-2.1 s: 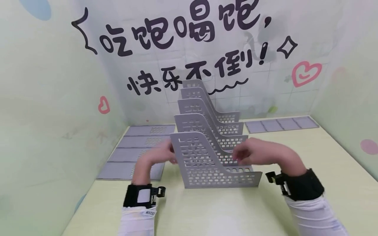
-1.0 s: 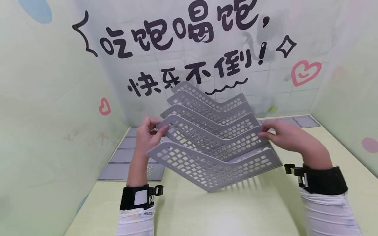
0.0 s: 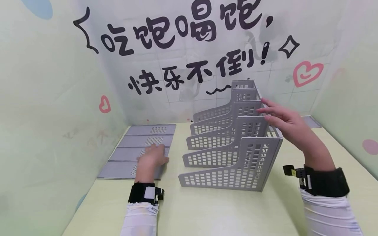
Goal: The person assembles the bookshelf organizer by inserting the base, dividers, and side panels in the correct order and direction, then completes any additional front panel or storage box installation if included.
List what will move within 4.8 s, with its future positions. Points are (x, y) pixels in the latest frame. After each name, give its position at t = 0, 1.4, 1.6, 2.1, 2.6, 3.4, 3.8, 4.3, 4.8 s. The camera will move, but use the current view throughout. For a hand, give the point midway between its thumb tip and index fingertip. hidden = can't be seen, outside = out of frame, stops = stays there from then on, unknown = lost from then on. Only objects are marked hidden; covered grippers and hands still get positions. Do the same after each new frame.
large gray back panel: (139, 149) (163, 150) (162, 150) (162, 151) (164, 151) stops
left hand: (162, 152) (183, 156) (183, 157) (182, 162) (182, 165) (173, 153) (188, 134) (188, 136) (180, 147)
right hand: (255, 116) (273, 119) (272, 119) (271, 119) (264, 117) (257, 111) stops

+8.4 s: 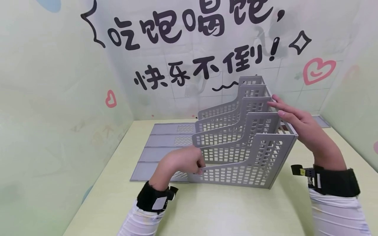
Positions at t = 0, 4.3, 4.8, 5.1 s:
gray file organizer with mesh dividers: (245, 139) (250, 162) (242, 157) (206, 157)
large gray back panel: (169, 149) (228, 178) (207, 170) (164, 155)
left hand: (193, 170) (191, 168) (174, 147) (155, 121)

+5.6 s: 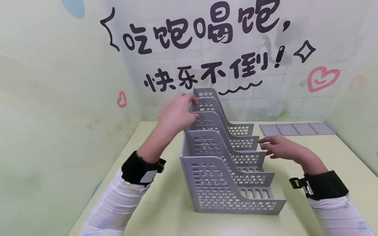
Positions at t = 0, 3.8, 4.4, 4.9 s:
large gray back panel: (190, 157) (195, 151) stops
narrow gray front panel: (297, 129) (300, 147) (295, 138) (277, 149)
left hand: (193, 112) (193, 136) stops
right hand: (255, 144) (300, 150) (289, 124) (271, 133)

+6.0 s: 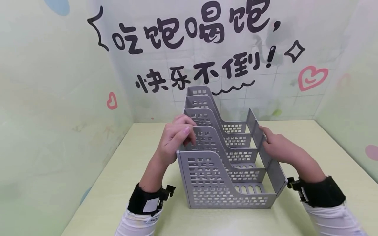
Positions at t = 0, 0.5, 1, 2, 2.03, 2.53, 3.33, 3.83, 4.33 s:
gray file organizer with mesh dividers: (220, 157) (219, 158) (221, 158) (220, 158) (220, 158) (219, 149) (227, 128) (227, 121) (227, 120)
large gray back panel: (187, 152) (186, 152) (186, 152) (186, 150) (186, 150) (198, 123) (219, 105) (220, 100) (221, 99)
narrow gray front panel: (266, 150) (266, 152) (265, 153) (260, 160) (261, 160) (260, 173) (231, 167) (228, 156) (228, 155)
left hand: (184, 136) (184, 136) (181, 136) (194, 144) (197, 148) (177, 120) (210, 168) (209, 155) (209, 154)
right hand: (255, 133) (248, 127) (245, 129) (239, 142) (239, 143) (244, 161) (244, 163) (238, 149) (239, 146)

